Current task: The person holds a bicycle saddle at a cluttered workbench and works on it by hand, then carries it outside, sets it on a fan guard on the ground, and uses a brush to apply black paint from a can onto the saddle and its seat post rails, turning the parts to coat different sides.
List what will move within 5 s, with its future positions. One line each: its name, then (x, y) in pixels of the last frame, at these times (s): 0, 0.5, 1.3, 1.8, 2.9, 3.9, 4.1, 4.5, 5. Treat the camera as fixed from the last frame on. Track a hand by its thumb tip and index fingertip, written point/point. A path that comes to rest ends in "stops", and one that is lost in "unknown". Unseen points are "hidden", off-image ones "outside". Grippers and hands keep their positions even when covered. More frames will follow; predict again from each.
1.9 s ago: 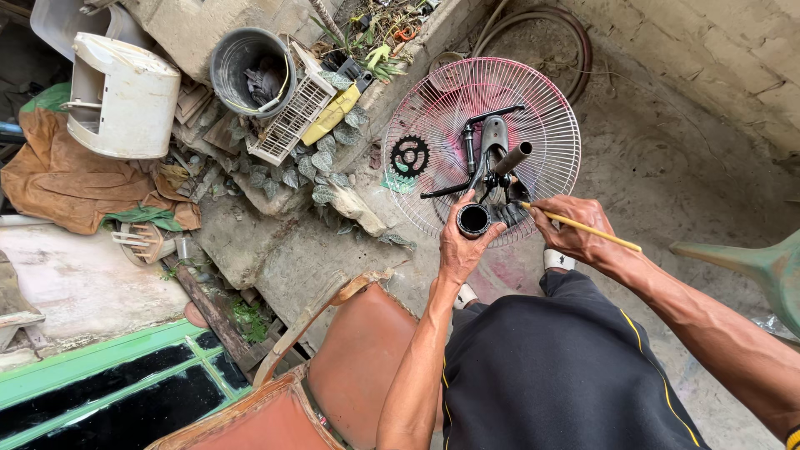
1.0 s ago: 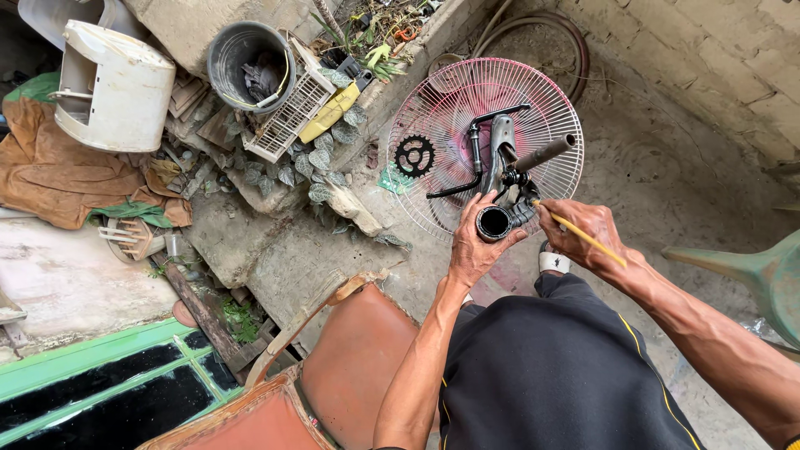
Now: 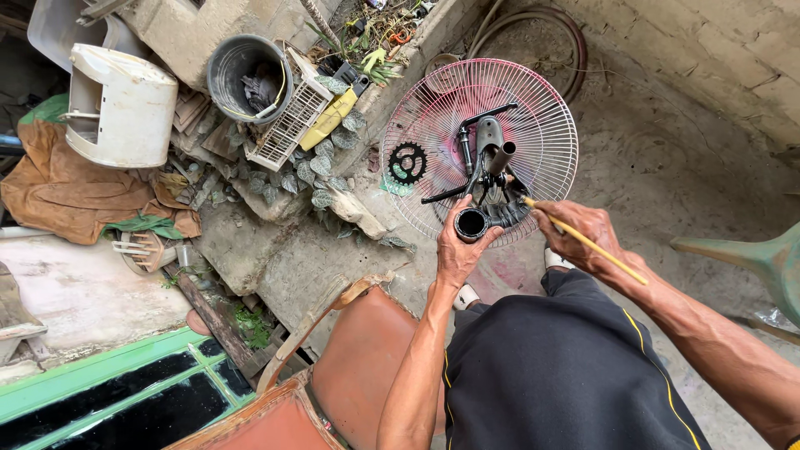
black bicycle saddle with seat post: (498, 174) (498, 174) (498, 174) (498, 174) (498, 174) (501, 181) (515, 198) (512, 190) (509, 190)
yellow-handled paintbrush: (579, 236) (571, 243) (543, 240) (547, 245) (615, 239) (509, 155) (522, 141) (516, 134) (513, 136)
right hand: (536, 218)/(536, 207) (527, 224)/(527, 217) (501, 226)/(500, 217) (504, 230)/(502, 220) (549, 207)/(549, 211) (505, 170)/(502, 142) (513, 163)/(523, 148) (495, 153)/(512, 138) (495, 155)/(510, 139)

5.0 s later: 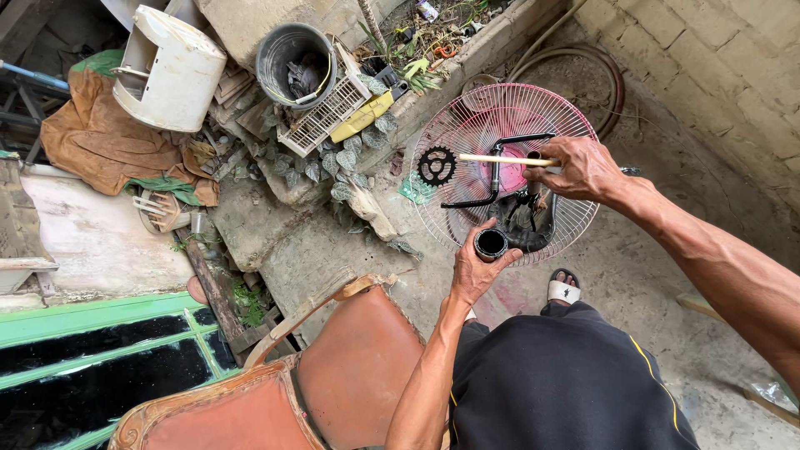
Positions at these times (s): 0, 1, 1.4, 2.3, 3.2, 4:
black bicycle saddle with seat post: (528, 212) (518, 212) (524, 212) (524, 212) (481, 287) (441, 443)
small can of black paint: (490, 244) (487, 244) (489, 247) (495, 249) (444, 337) outside
yellow-handled paintbrush: (540, 162) (515, 171) (518, 167) (533, 174) (470, 240) (393, 398)
left hand: (521, 254)/(494, 222) (518, 253)/(490, 223) (520, 254)/(491, 225) (527, 255)/(496, 226) (470, 321)/(431, 309) outside
right hand: (520, 177)/(536, 165) (511, 184)/(506, 168) (502, 201)/(509, 167) (528, 199)/(527, 177) (471, 263)/(463, 239) (410, 426)/(416, 400)

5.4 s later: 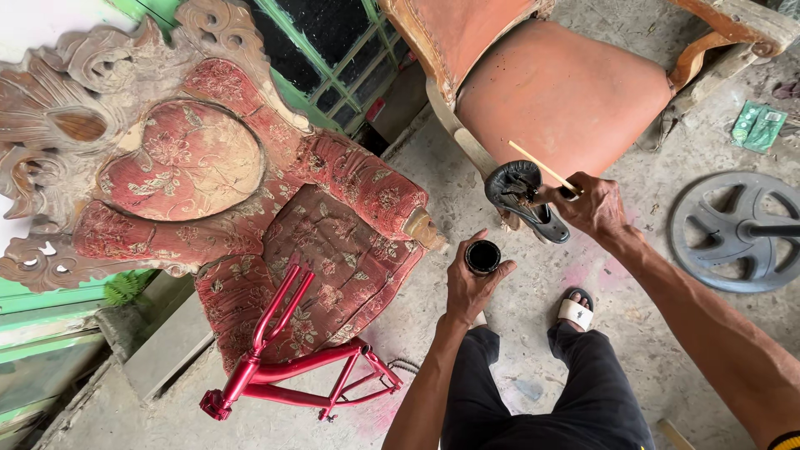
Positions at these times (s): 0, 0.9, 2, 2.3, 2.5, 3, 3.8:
small can of black paint: (482, 257) (492, 244) (490, 237) (497, 233) (504, 236) (501, 220) (518, 224)
yellow-handled paintbrush: (558, 177) (565, 168) (688, 226) (651, 241) (628, 247) (599, 207) (605, 228)
left hand: (514, 264)/(485, 233) (523, 251)/(497, 221) (520, 245)/(500, 220) (527, 243)/(507, 223) (532, 247)/(513, 225) (528, 229)/(508, 212) (543, 235)/(526, 216)
right hand: (537, 185)/(562, 188) (538, 187)/(546, 180) (733, 220)/(694, 236) (673, 240)/(649, 242) (634, 245)/(627, 239) (625, 208)/(614, 202) (557, 224)/(561, 221)

